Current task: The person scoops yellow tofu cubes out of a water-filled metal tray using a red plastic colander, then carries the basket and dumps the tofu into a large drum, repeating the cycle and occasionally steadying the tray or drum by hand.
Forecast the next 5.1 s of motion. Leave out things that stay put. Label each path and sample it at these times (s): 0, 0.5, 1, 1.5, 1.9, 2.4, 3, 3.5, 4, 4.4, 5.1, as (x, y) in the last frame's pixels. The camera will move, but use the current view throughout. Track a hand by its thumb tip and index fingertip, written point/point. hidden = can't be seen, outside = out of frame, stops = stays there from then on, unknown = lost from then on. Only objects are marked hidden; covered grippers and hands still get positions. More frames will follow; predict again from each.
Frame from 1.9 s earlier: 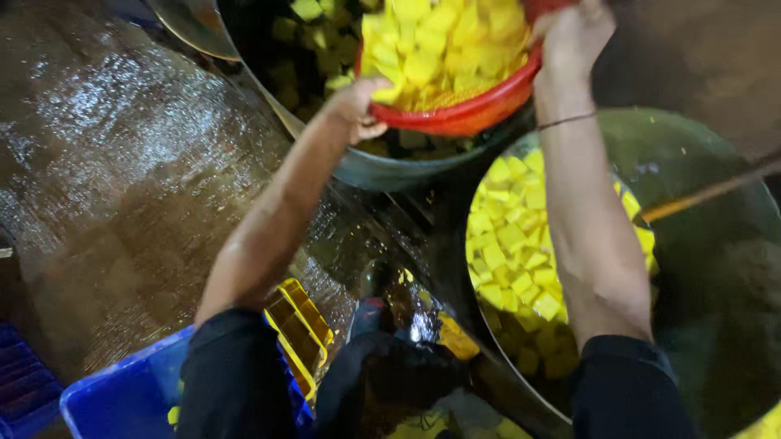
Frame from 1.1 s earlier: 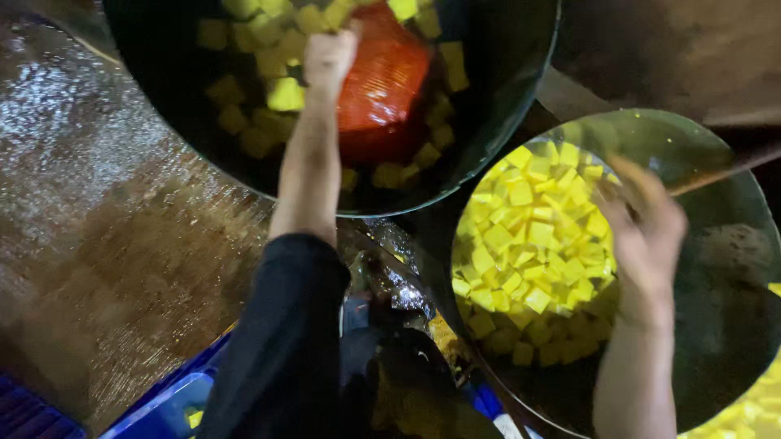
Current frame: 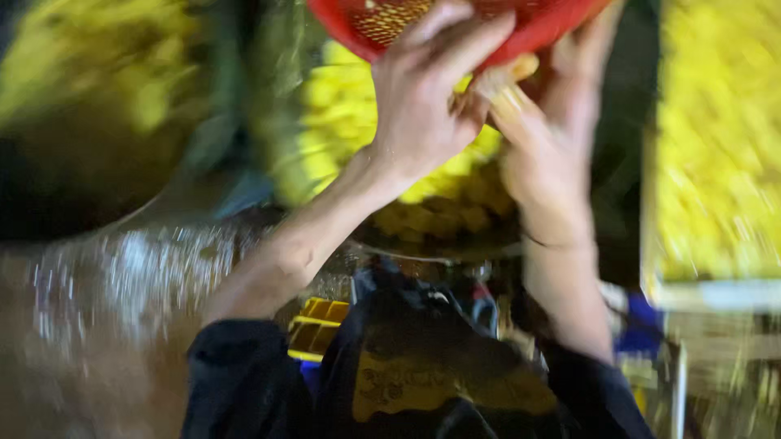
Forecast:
red plastic colander: (458, 15) outside outside outside outside outside outside outside (780, 148) outside outside
left hand: (493, 72)/(490, 29) (625, 121)/(599, 65) (549, 120)/(529, 104) (541, 112)/(521, 85) (564, 119)/(542, 95) (605, 133)/(585, 91) (606, 134)/(592, 87) (569, 122)/(552, 89) (567, 115)/(558, 81) (557, 113)/(543, 89) (556, 120)/(537, 92)
right hand: (513, 83)/(588, 6) outside outside outside outside outside outside outside outside outside outside

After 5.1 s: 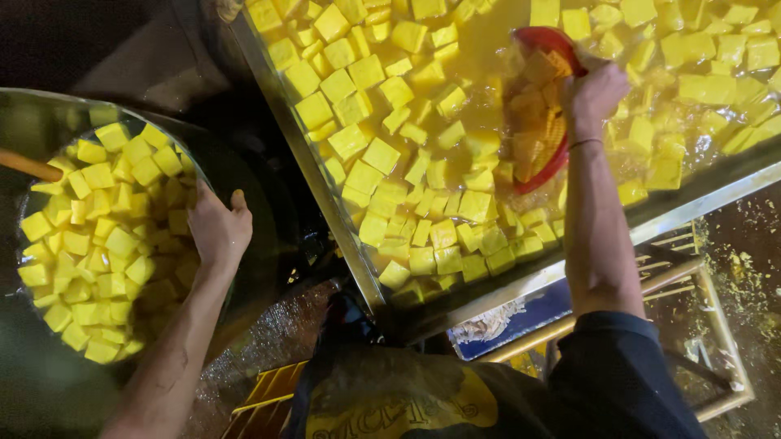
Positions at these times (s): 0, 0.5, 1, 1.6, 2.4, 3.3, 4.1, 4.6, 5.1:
red plastic colander: (543, 110) (552, 107) (514, 91) (540, 92) (209, 206) (133, 221) (170, 171) (485, 121) (539, 123)
batch of yellow tofu cubes: hidden hidden (500, 88) (530, 83) (201, 193) (142, 222) (112, 303) hidden hidden
left hand: (239, 192)/(202, 179) (240, 188)/(208, 169) (352, 162)/(319, 121) (492, 122)/(479, 117) (139, 331)/(138, 292) (154, 293)/(133, 275) (193, 301)/(184, 268) (276, 229)/(204, 187) (238, 231)/(214, 234)
right hand: (582, 69)/(581, 43) (577, 89)/(598, 62) (577, 108)/(605, 80) (607, 119)/(627, 77) (318, 99)/(289, 35) (140, 210)/(79, 151) (259, 162)/(240, 99) (540, 190)/(583, 148) (765, 60)/outside

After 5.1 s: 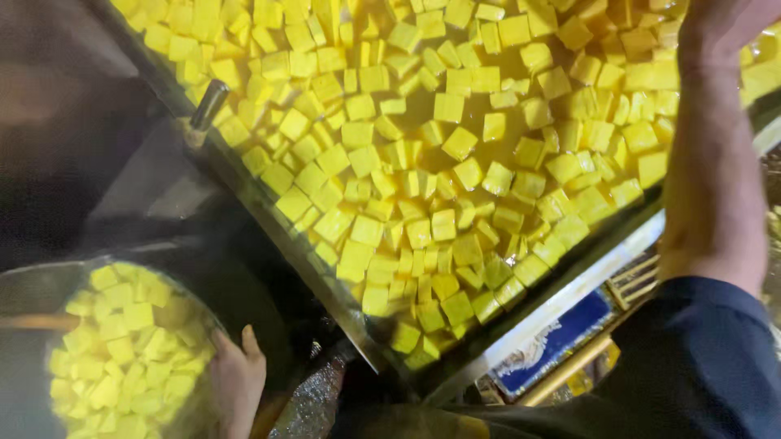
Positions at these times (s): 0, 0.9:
red plastic colander: (506, 159) (593, 137)
left hand: (247, 330)/(225, 338) (275, 315)/(256, 308)
right hand: (715, 39)/outside (542, 160)/(612, 117)

